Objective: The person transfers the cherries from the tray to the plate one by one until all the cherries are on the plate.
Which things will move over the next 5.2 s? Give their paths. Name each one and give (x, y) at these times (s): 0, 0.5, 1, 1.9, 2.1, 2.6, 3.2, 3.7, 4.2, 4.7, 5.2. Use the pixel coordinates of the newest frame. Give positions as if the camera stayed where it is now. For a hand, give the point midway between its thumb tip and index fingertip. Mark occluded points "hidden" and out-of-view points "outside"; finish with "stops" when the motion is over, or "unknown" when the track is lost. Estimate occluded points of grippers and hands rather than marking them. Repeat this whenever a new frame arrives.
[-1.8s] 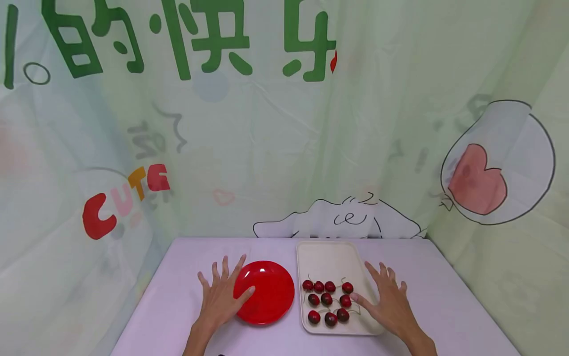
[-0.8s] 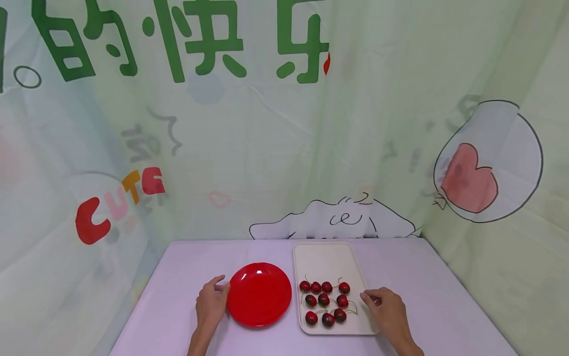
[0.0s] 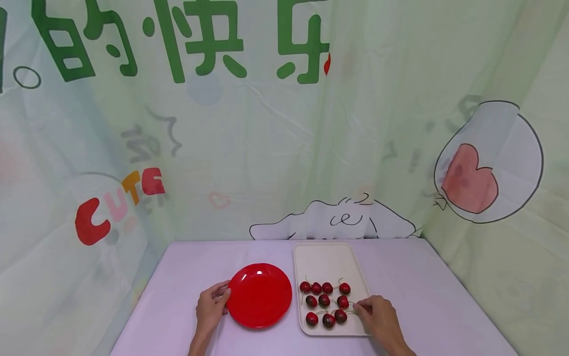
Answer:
pair of cherries joined at the stems: (343, 309) (343, 309) (345, 309) (346, 308) (348, 307) (347, 304) (342, 302) (337, 302) (333, 300) (327, 294) (320, 293)
right hand: (368, 306) (368, 307) (371, 304) (372, 301) (374, 300) (373, 296) (369, 294) (364, 294) (360, 292) (353, 286) (347, 285)

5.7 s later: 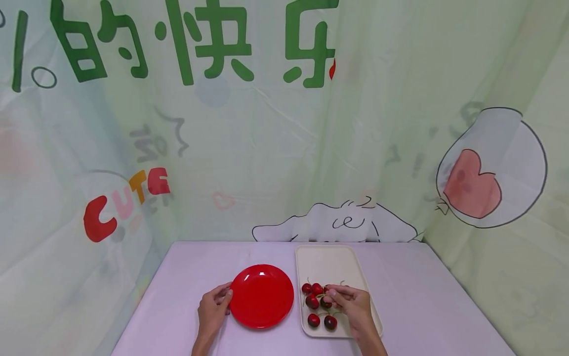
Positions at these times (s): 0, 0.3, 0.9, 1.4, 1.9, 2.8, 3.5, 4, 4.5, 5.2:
pair of cherries joined at the stems: (316, 296) (310, 297) (301, 297) (295, 297) (288, 296) (274, 298) (265, 295) (261, 295) (256, 296) (252, 297)
right hand: (341, 288) (337, 289) (329, 287) (322, 287) (315, 286) (300, 286) (292, 282) (287, 282) (283, 282) (277, 284)

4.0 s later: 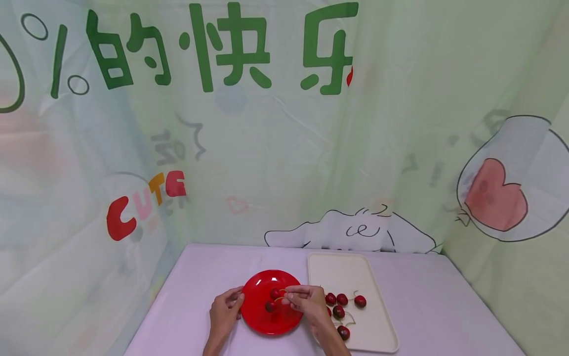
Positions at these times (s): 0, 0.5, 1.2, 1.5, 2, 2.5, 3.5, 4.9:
pair of cherries joined at the stems: (273, 301) (268, 301) (263, 302) (260, 301) (257, 302) (254, 304) stops
right hand: (300, 289) (295, 289) (289, 290) (286, 289) (282, 288) (280, 289) (278, 293) (290, 286)

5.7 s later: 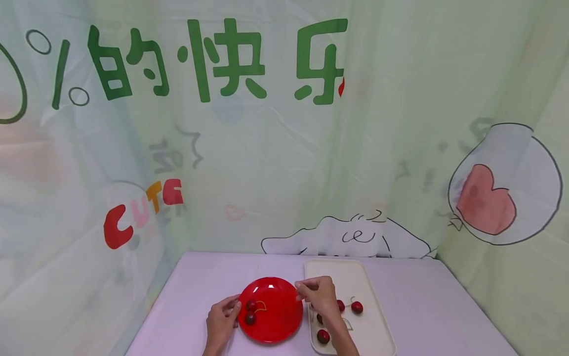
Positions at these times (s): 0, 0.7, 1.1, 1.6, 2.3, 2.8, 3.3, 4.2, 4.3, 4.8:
right hand: (310, 282) (339, 284) (351, 290) (358, 303) (362, 321) (360, 322) (362, 319) stops

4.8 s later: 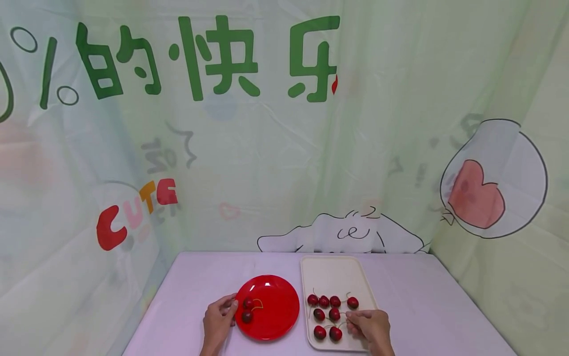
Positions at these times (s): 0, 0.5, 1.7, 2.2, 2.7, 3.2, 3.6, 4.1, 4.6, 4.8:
pair of cherries joined at the stems: (336, 324) (335, 321) (337, 318) (336, 317) (335, 316) (332, 314) (330, 314) (329, 313) (324, 311) (323, 310)
right hand: (360, 315) (360, 314) (360, 311) (360, 311) (359, 309) (357, 309) (355, 308) (355, 308) (351, 306) (349, 305)

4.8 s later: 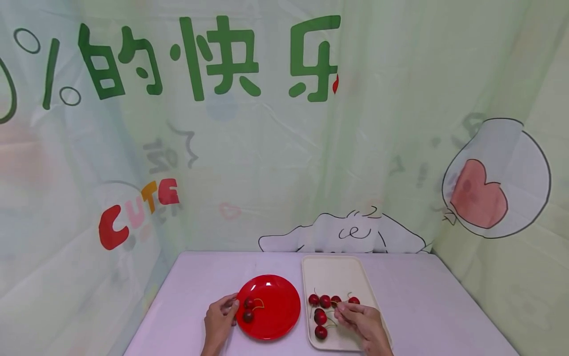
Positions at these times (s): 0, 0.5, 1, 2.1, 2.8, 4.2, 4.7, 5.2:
pair of cherries joined at the stems: (324, 310) (318, 308) (313, 304) (294, 301) (279, 307) (265, 309) stops
right hand: (350, 305) (345, 303) (341, 299) (320, 293) (307, 296) (291, 298) stops

